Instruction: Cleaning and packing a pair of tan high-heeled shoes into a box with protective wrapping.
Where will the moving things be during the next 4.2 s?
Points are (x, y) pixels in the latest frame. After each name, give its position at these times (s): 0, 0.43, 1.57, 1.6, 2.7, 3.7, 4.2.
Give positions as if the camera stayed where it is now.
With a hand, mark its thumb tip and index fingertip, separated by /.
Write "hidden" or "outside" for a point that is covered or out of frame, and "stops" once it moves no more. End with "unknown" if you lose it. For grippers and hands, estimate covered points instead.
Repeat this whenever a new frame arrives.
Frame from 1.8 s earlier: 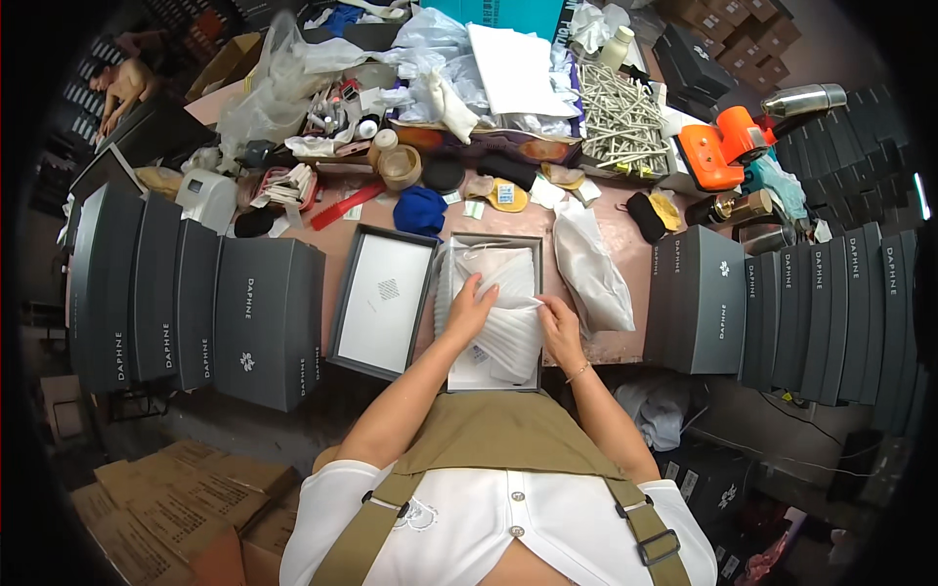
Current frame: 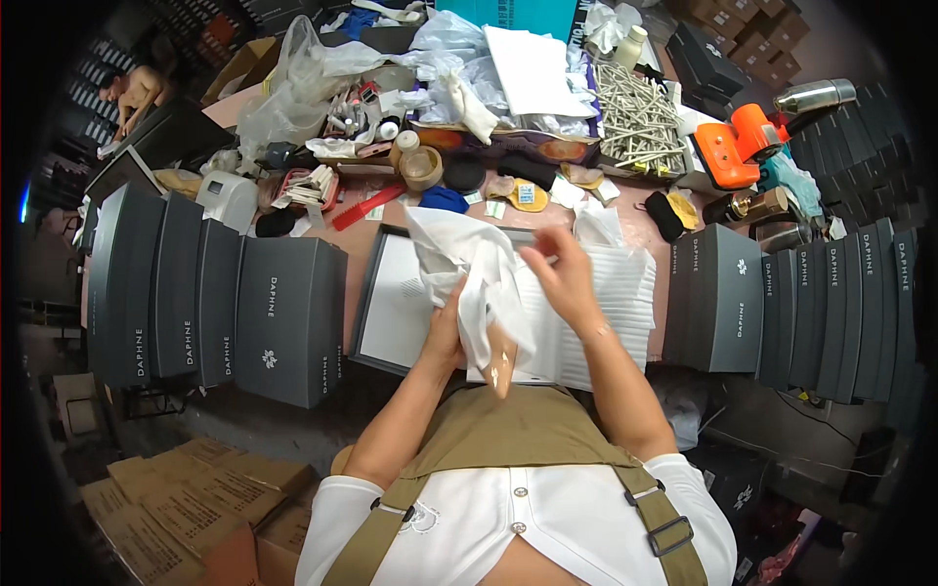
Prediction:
tan high-heeled shoe: (495, 344) (505, 306) (557, 336) (548, 342) (529, 297) stops
tan high-heeled shoe: hidden hidden hidden hidden (655, 263) (471, 268) (467, 329)
white dust bag: (466, 278) (478, 279) (510, 279) stops
white dust bag: (598, 229) (598, 229) (598, 229) (598, 229) (654, 259) (462, 277) (443, 340)
ribbed white foam sheet: (607, 315) (607, 315) (607, 315) (607, 315) (587, 310) (599, 314) (599, 314)
shoe support stick: hidden hidden (551, 355) (540, 363) hidden (420, 348) (556, 287)
left hand: (463, 281)/(481, 276) (411, 287)/(452, 269) (517, 301)/(525, 274) (536, 309)/(539, 271) (590, 361)/(589, 338) (404, 294)/(435, 278) (376, 308)/(410, 305)
right hand: (523, 245)/(526, 246) (531, 322)/(526, 313) (621, 337)/(616, 287) (610, 343)/(598, 291) (662, 281)/(654, 276) (455, 353)/(441, 337) (524, 313)/(505, 298)

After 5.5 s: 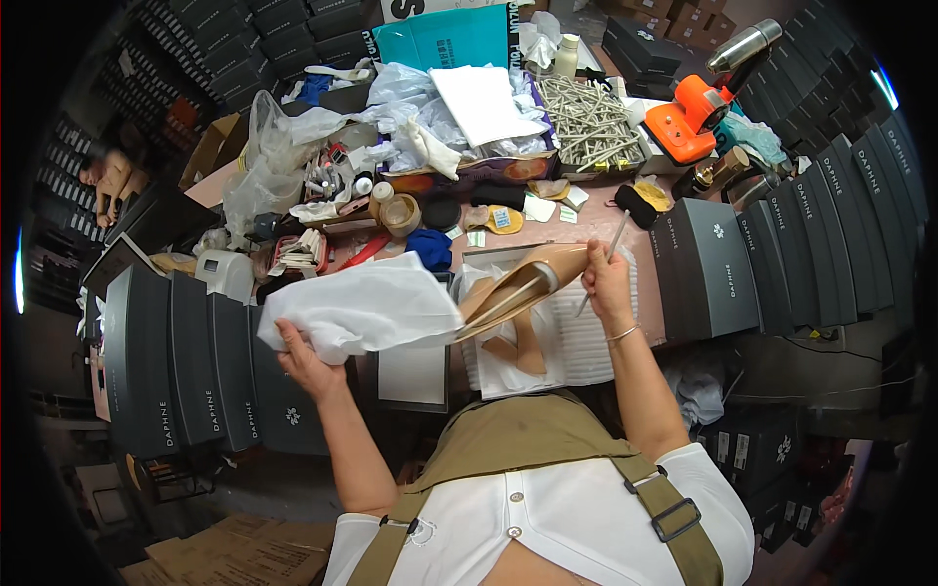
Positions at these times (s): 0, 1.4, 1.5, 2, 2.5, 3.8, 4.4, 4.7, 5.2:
tan high-heeled shoe: (520, 289) (486, 313) (490, 317) (492, 372) (488, 387) (468, 380) (464, 369) (464, 368) (457, 375)
white dust bag: (363, 311) (408, 318) stops
crumpled paper wad: hidden (468, 306) (472, 312) (472, 334) (472, 358) (496, 319) stops
left hand: (287, 320)/(304, 303) (441, 297)/(483, 287) (447, 302)/(484, 289) (449, 342)/(479, 339) (452, 356)/(479, 350) (435, 351)/(464, 349) (429, 337)/(462, 339) (432, 336)/(466, 334) (426, 296)/(458, 307)
right hand: (593, 242)/(580, 246) (528, 155)/(524, 130) (496, 262)/(490, 246) (470, 342)/(470, 334) (474, 372)/(473, 354) (467, 363)/(462, 350) (471, 355)/(473, 343) (435, 360)/(449, 340) (425, 344)/(435, 322)

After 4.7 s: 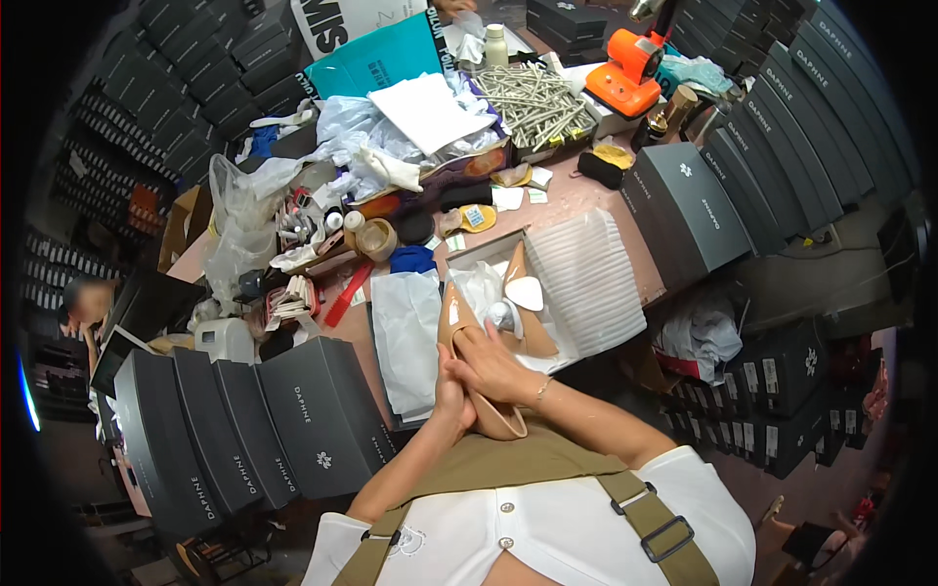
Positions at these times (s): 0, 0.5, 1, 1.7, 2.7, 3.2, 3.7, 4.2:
tan high-heeled shoe: (476, 366) (472, 375) (490, 381) (495, 370) (477, 353) (513, 353) (492, 375) (464, 394)
white toe insert: (525, 293) (525, 293) (525, 293) (525, 293) (546, 273) (580, 345) (533, 372) (449, 376)
left hand: (437, 343)/(470, 333) (421, 305)/(456, 309) (445, 304)/(467, 311) (453, 297)/(475, 301) (449, 329)/(486, 332) (497, 327)/(518, 331) (465, 343)/(493, 338) (437, 369)/(470, 371)
right hand: (446, 364)/(455, 343) (432, 351)/(436, 329) (487, 394)/(473, 371) (494, 360)/(485, 337) (522, 274)/(522, 270) (535, 371)/(531, 361) (504, 380)/(509, 378) (502, 366)/(500, 340)

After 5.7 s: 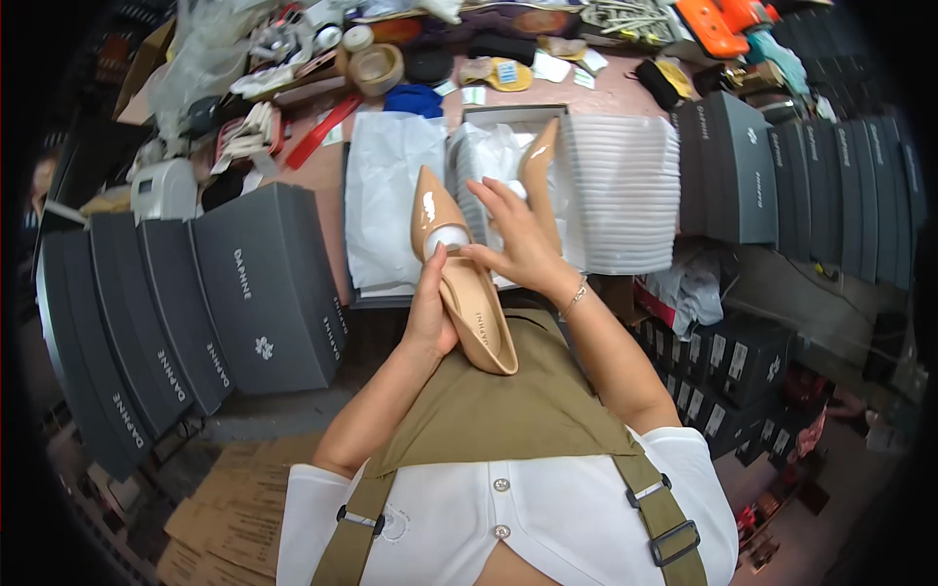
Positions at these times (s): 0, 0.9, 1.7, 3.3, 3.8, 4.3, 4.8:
tan high-heeled shoe: (538, 183) (538, 183) (538, 183) (538, 183) (538, 183) (537, 185) (507, 208)
tan high-heeled shoe: (462, 275) (465, 269) (476, 268) (486, 266) (483, 256) (441, 221) (398, 171)
crumpled paper wad: hidden (464, 233) (456, 232) (460, 230) (461, 223) (430, 196) (395, 160)
left hand: (438, 246)/(473, 249) (445, 231)/(477, 228) (454, 242)/(491, 236) (466, 245)/(487, 242) (466, 242)/(488, 243) (417, 204)/(418, 198) (461, 164)/(508, 166)
right hand: (471, 253)/(472, 188) (471, 254)/(464, 224) (474, 230)/(473, 179) (479, 223)/(474, 193) (479, 211)/(481, 200) (526, 210)/(540, 173) (515, 233)/(520, 210)

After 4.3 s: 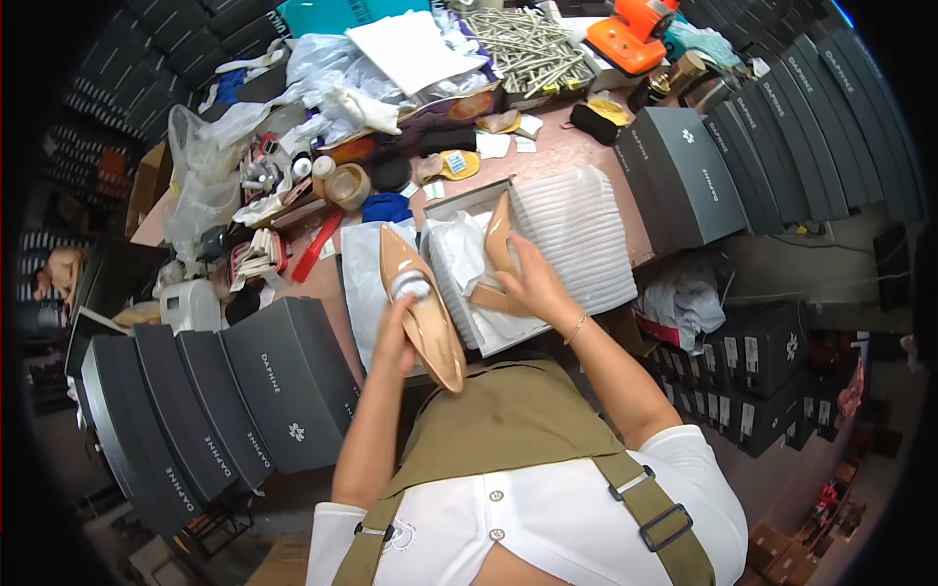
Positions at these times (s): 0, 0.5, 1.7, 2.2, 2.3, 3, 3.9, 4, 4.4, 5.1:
tan high-heeled shoe: (500, 256) (474, 284) (461, 332) (450, 334) (448, 338) (462, 350) (477, 353) (479, 356) (466, 357) (468, 332)
tan high-heeled shoe: (421, 308) (378, 274) stops
crumpled paper wad: (412, 289) (377, 264) stops
crumpled paper wad: hidden (473, 267) (491, 233) hidden hidden hidden hidden hidden hidden hidden
left hand: (402, 298)/(404, 292) (427, 258)/(468, 248) (404, 303)/(445, 294) (397, 304)/(439, 294) (394, 307)/(435, 297) (410, 271)/(426, 267) (435, 272)/(444, 271) (441, 274)/(450, 270) (422, 266)/(443, 261) (433, 321)/(454, 309)
right hand: (494, 281)/(497, 246) (479, 304)/(479, 284) (456, 316)/(454, 310) (439, 328)/(437, 311) (436, 335)/(437, 321) (410, 321)/(417, 305) (454, 315)/(457, 300) (461, 323)/(464, 308) (445, 335)/(434, 312) (494, 250)/(494, 244)

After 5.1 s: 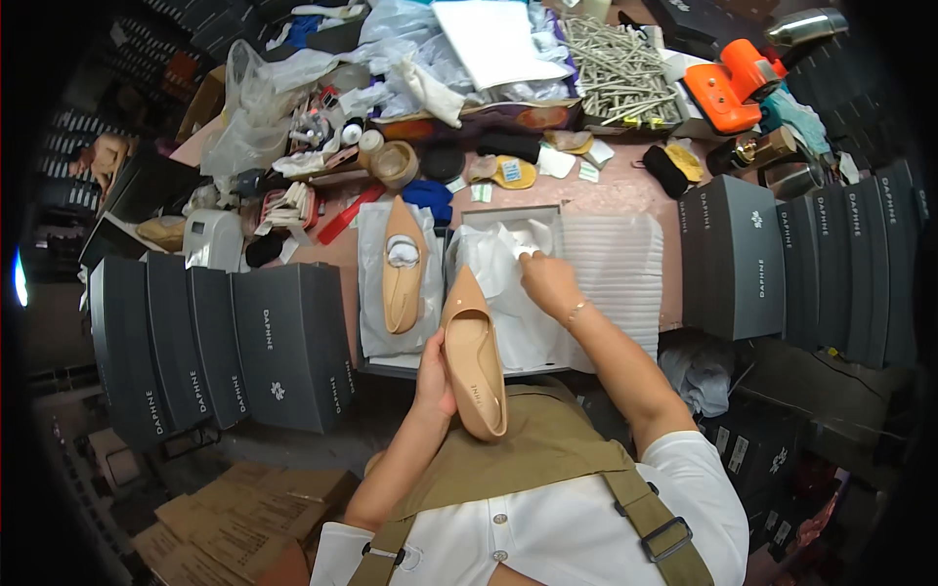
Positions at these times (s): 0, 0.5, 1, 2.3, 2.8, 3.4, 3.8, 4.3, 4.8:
tan high-heeled shoe: (472, 352) (476, 338) (477, 341) (492, 334) (506, 302) (500, 285) (520, 303) (496, 297) (498, 304)
tan high-heeled shoe: (403, 264) (403, 264) (403, 264) (403, 264) (407, 268) (433, 306) (422, 301) (430, 303) (430, 302)
crumpled paper wad: (403, 252) (403, 252) (403, 252) (403, 252) (409, 252) (426, 278) (421, 283) (425, 274) (430, 258)
crumpled paper wad: hidden (523, 251) (466, 310) (490, 301) (506, 280) (501, 287) (520, 284) (501, 266) (504, 265)
white toe insert: (525, 253) (474, 318) hidden hidden hidden hidden hidden hidden hidden
left hand: (441, 328)/(466, 321) (474, 327)/(475, 313) (473, 336)/(474, 305) (493, 330)/(486, 297) (393, 291)/(385, 281) (427, 342)/(431, 320) (410, 322)/(422, 316) (414, 351)/(425, 314) (409, 339)/(417, 307)
right hand: (527, 273)/(529, 267) (526, 272)/(521, 256) (491, 316)/(480, 295) (497, 303)/(513, 251) (514, 282)/(528, 237) (421, 282)/(426, 228) (532, 311)/(551, 279) (521, 339)/(532, 291) (520, 352)/(518, 299)

